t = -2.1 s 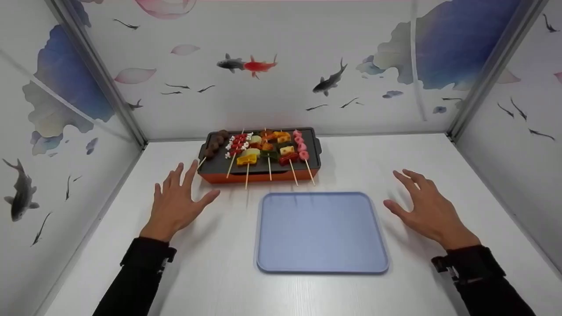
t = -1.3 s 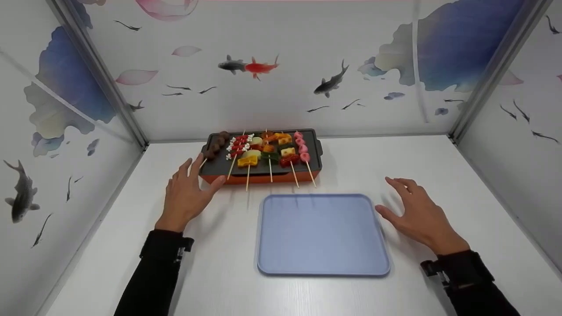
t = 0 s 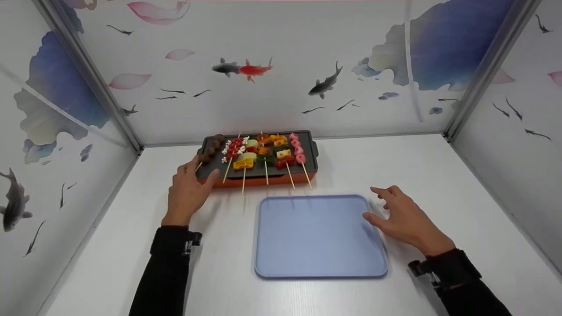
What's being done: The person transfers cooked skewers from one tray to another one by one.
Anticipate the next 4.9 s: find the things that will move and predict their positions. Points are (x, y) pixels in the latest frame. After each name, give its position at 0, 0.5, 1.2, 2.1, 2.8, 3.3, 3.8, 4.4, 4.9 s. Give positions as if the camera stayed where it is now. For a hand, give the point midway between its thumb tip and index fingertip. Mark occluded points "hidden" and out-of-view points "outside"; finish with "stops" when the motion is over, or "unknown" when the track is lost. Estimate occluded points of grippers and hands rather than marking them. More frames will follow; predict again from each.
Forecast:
left hand: (213, 165) (208, 168) (200, 172) (198, 177) (202, 183) (206, 187) stops
right hand: (370, 203) (370, 210) (373, 216) stops

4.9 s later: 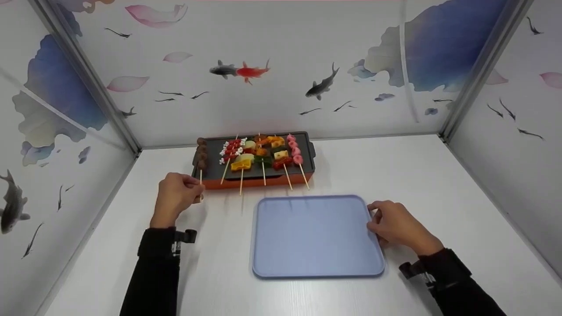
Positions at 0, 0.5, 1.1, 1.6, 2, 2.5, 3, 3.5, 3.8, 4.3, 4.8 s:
brown meatball skewer: (202, 156) (204, 151) (222, 148) (237, 152) (249, 155) (264, 162) (282, 170) (298, 178) (310, 185) (323, 197) (329, 207)
left hand: (207, 187) (212, 183) (228, 183) (239, 188) (249, 193) (261, 200) (277, 209) (290, 217) (301, 224) (314, 236) (320, 243)

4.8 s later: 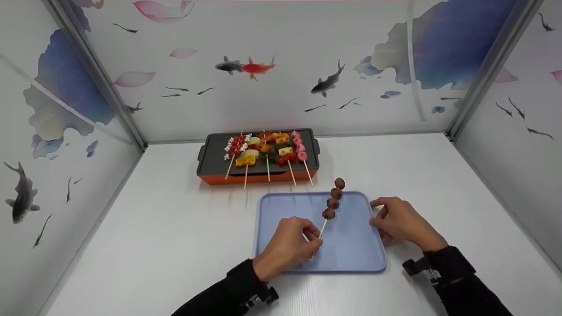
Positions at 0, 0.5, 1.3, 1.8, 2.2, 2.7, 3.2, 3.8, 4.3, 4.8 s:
brown meatball skewer: (333, 204) (336, 212) (347, 216) (352, 218) (356, 219) (360, 220) stops
left hand: (323, 239) (328, 246) (343, 253) (355, 258) (361, 260) (368, 260) (374, 264) (378, 267) (377, 267) (370, 253)

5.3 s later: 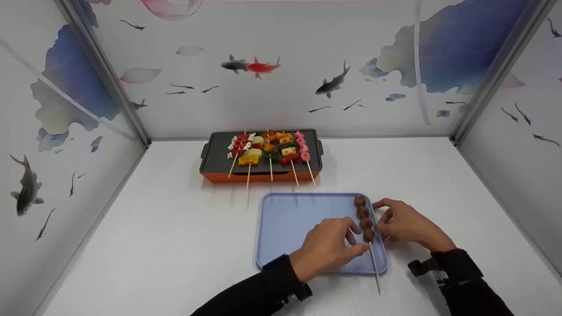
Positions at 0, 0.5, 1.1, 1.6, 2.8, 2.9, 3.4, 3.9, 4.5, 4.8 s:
left hand: (368, 241) (360, 229) (339, 214) (318, 198) (274, 164) (270, 163) (254, 159) (245, 160) (238, 165) (237, 166)

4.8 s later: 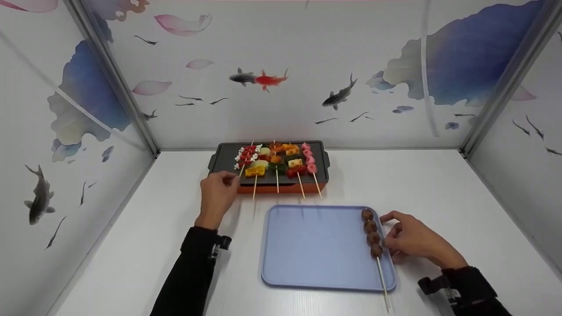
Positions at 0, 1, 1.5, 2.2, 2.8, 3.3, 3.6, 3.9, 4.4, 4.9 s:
red and white roll skewer: (247, 157) (247, 158) (247, 158) (249, 156) (259, 153) (271, 154) (277, 154) (282, 157) (291, 161) (300, 165)
left hand: (244, 178) (246, 185) (247, 186) (249, 185) (258, 186) (268, 189) (273, 191) (279, 194) (287, 199) (295, 206)

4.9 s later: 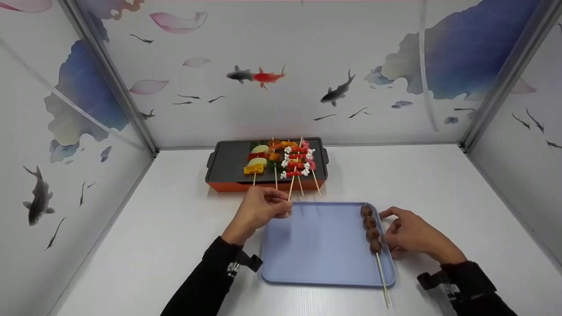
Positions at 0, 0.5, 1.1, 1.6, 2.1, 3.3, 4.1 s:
red and white roll skewer: (298, 162) (304, 167) (316, 174) (326, 185) (334, 194) (349, 218) (358, 225)
left hand: (294, 204) (301, 210) (311, 220) (320, 231) (328, 239) (343, 261) (357, 271)

